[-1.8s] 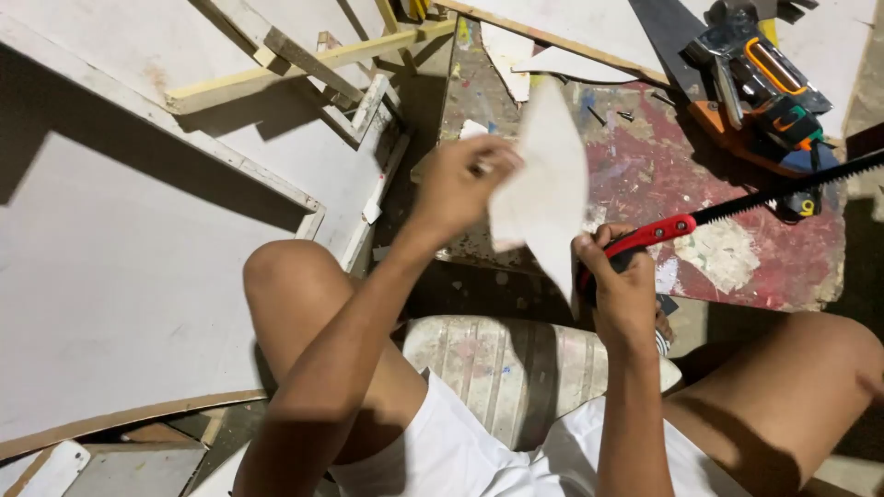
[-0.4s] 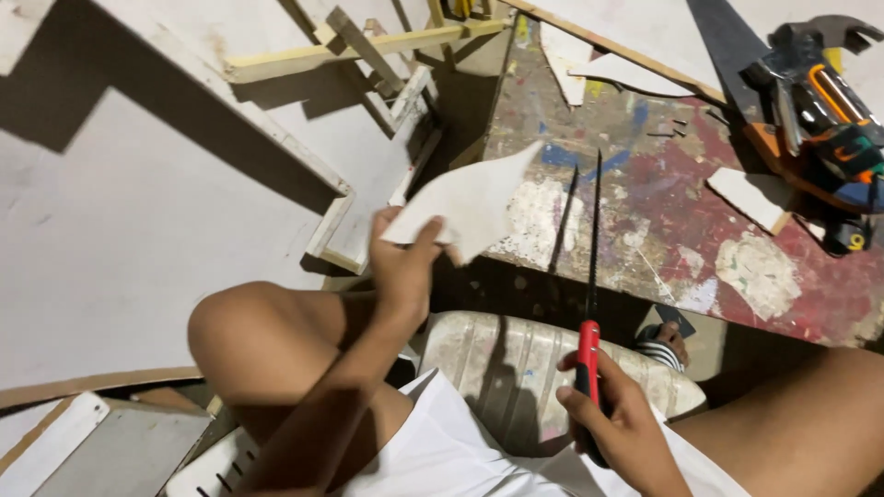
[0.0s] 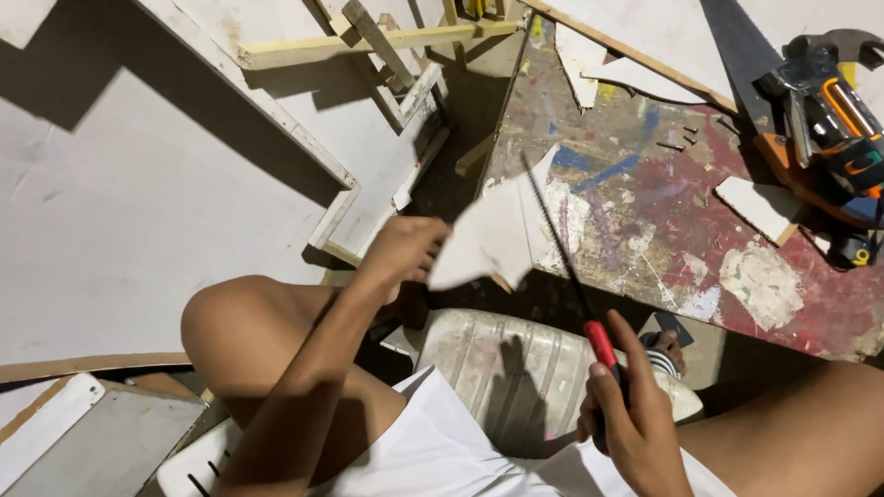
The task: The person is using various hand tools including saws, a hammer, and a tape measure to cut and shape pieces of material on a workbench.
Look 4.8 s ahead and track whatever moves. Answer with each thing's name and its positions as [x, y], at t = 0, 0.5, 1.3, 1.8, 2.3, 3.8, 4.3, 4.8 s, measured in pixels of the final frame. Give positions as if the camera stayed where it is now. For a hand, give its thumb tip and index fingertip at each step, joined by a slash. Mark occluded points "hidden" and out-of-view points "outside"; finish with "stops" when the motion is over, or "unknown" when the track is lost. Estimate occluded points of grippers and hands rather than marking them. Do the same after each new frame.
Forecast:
white curved plywood piece: [495, 232] [456, 187] [464, 181] [451, 176] [452, 169] [452, 172] [452, 168] [450, 176]
red-handled pruning saw: [588, 315] [568, 288] [532, 254] [522, 240] [532, 225] [509, 201] [497, 182] [509, 169]
left hand: [448, 231]/[459, 239] [444, 207]/[440, 219] [462, 187]/[440, 203] [450, 186]/[435, 202] [455, 181]/[442, 202] [455, 185]/[438, 196] [457, 185]/[439, 195] [447, 188]/[432, 201]
right hand: [600, 367]/[610, 311] [578, 340]/[575, 295] [548, 295]/[535, 249] [535, 286]/[528, 238] [557, 282]/[538, 223] [524, 233]/[508, 196] [516, 216]/[504, 184] [533, 214]/[518, 182]

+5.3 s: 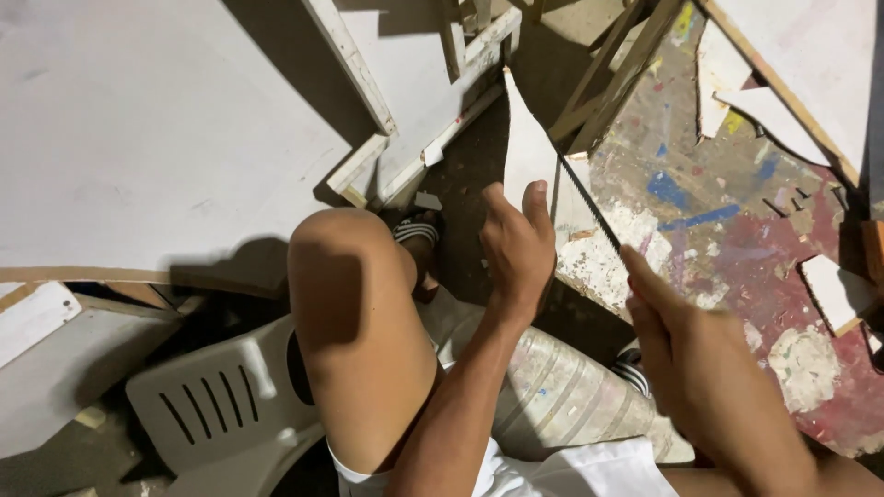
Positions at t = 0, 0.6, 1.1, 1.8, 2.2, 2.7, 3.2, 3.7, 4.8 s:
white curved plywood piece: [537, 167] [542, 165] [526, 169] [556, 165] [539, 152] [542, 144] [535, 154] [555, 150] [540, 148]
red-handled pruning saw: [617, 248] [576, 180] [611, 173] [638, 283] [632, 253] [573, 157] [586, 191] [596, 192] [687, 295]
left hand: [540, 189]/[512, 194] [541, 182]/[511, 190] [513, 176]/[499, 187] [555, 179]/[532, 192] [539, 167]/[509, 165] [542, 162]/[523, 170] [531, 167]/[508, 178] [542, 157]/[525, 174] [537, 163]/[528, 177]
right hand: [635, 304]/[624, 247] [588, 233]/[585, 186] [603, 229]/[616, 177] [647, 333]/[643, 278] [647, 312]/[637, 249] [593, 198]/[578, 169] [603, 224]/[592, 182] [607, 233]/[607, 196] [715, 352]/[704, 300]

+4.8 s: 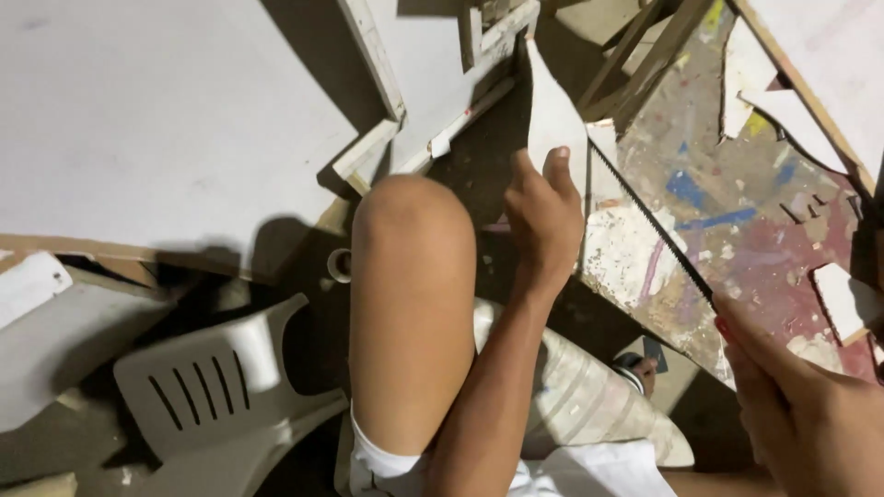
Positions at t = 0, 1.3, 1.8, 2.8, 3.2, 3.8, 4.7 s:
white curved plywood piece: [564, 138] [539, 143] [548, 135] [542, 136] [541, 137] [544, 135] [540, 148]
red-handled pruning saw: [707, 294] [582, 162] [649, 249] [696, 264] [644, 209] [594, 176] [586, 165]
left hand: [560, 153]/[548, 167] [536, 148]/[519, 165] [543, 146]/[533, 157] [538, 147]/[527, 157] [537, 149]/[520, 167] [542, 146]/[521, 156] [530, 157]/[513, 176]
right hand: [734, 353]/[724, 300] [595, 206]/[583, 167] [669, 320]/[658, 255] [743, 336]/[716, 262] [694, 276]/[652, 204] [609, 238]/[602, 185] [603, 235]/[588, 173]

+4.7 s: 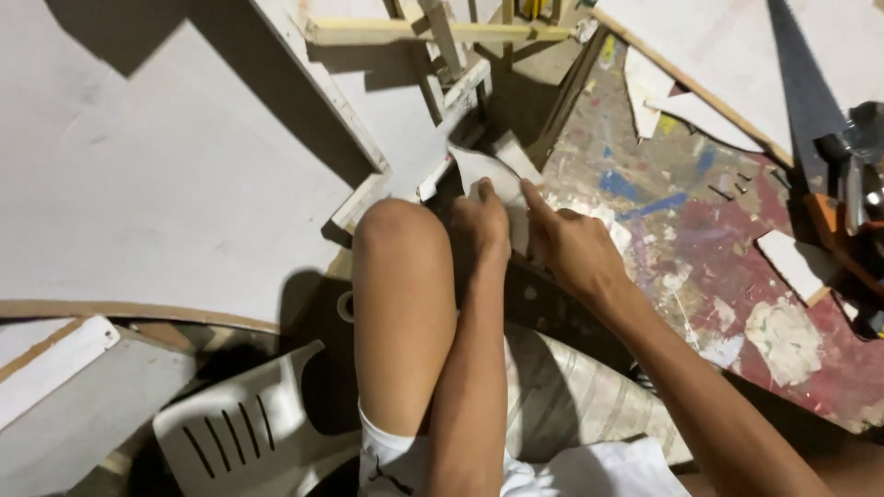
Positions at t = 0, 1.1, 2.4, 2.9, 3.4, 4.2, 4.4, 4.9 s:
white curved plywood piece: [493, 174] [484, 163] [482, 162] [482, 170] [485, 165] [502, 164] [574, 152] [563, 155]
red-handled pruning saw: [519, 178] [628, 272] [551, 213] [555, 203] [534, 190] [561, 239] [615, 270] [606, 246]
left hand: [484, 182]/[477, 201] [489, 171]/[466, 174] [474, 175]/[474, 189] [473, 177]/[473, 192] [479, 175]/[479, 187] [487, 170]/[482, 177] [538, 147]/[536, 173] [540, 62]/[525, 120]
right hand: [546, 233]/[522, 184] [657, 353]/[638, 268] [582, 263]/[559, 217] [578, 230]/[572, 229] [558, 232]/[536, 186] [558, 293]/[574, 251] [602, 327]/[605, 347] [591, 303]/[599, 340]

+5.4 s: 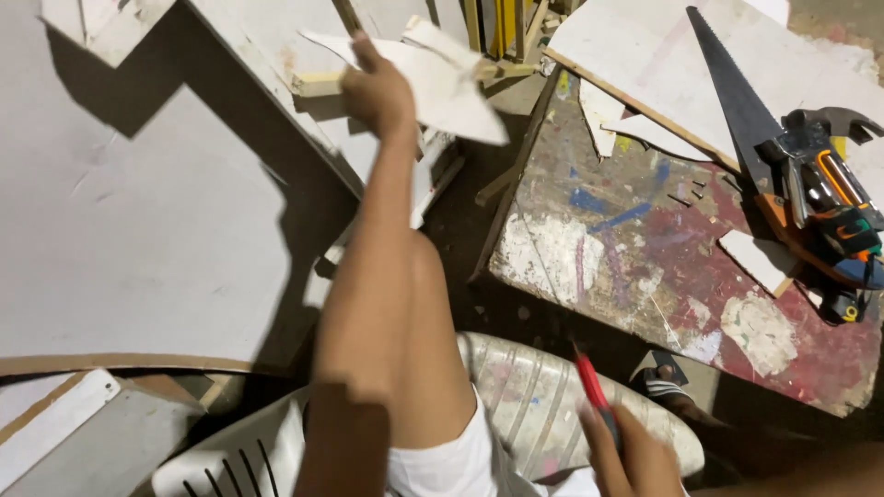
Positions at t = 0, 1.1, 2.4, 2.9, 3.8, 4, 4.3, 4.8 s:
white curved plywood piece: [435, 86] [534, 159] [503, 180] [471, 143] [501, 117] [512, 84] [497, 117] [517, 81]
red-handled pruning saw: [579, 352] [596, 321] [538, 221] [537, 249] [557, 247] [563, 228] [556, 242] [548, 194]
left hand: [353, 34]/[387, 69] [549, 134]/[527, 153] [486, 112]/[485, 147] [437, 71]/[442, 113] [495, 64]/[484, 77] [524, 100]/[506, 122] [476, 91]/[460, 131] [544, 95]/[514, 92]
right hand: [600, 387]/[600, 415] [607, 378]/[598, 367] [538, 259]/[541, 279] [537, 295]/[545, 308] [559, 289]/[561, 321] [578, 264]/[561, 292] [557, 294]/[564, 317] [551, 224]/[549, 257]

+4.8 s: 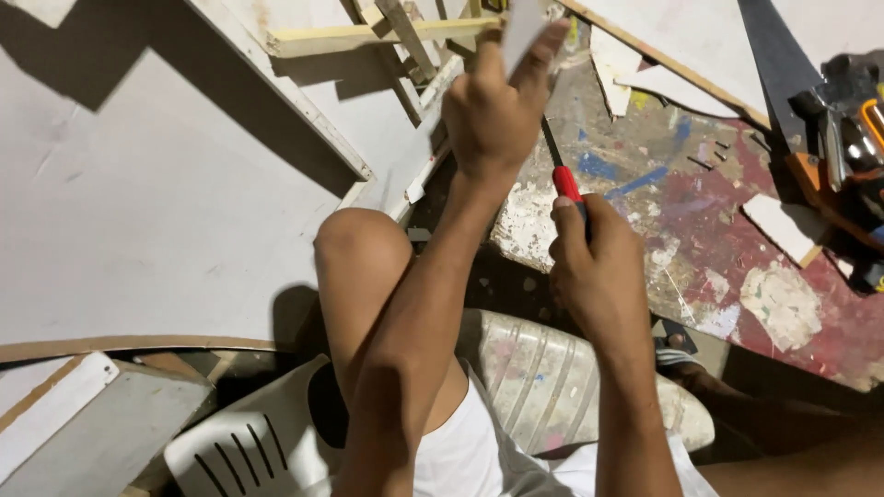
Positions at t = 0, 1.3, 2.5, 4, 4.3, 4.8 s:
white curved plywood piece: [525, 34] [595, 138] [577, 123] [488, 156] [485, 159] [476, 149]
red-handled pruning saw: [559, 167] [622, 181] [716, 201] [571, 267] [564, 267] [566, 258]
left hand: [557, 50]/[521, 49] [591, 35]/[567, 70] [546, 27]/[553, 37] [462, 110]/[424, 108] [468, 123]/[432, 134] [471, 126]/[419, 114]
right hand: [562, 201]/[559, 238] [606, 237]/[594, 247] [737, 260]/[685, 255] [581, 319]/[585, 266] [582, 325]/[580, 268] [580, 310]/[583, 252]

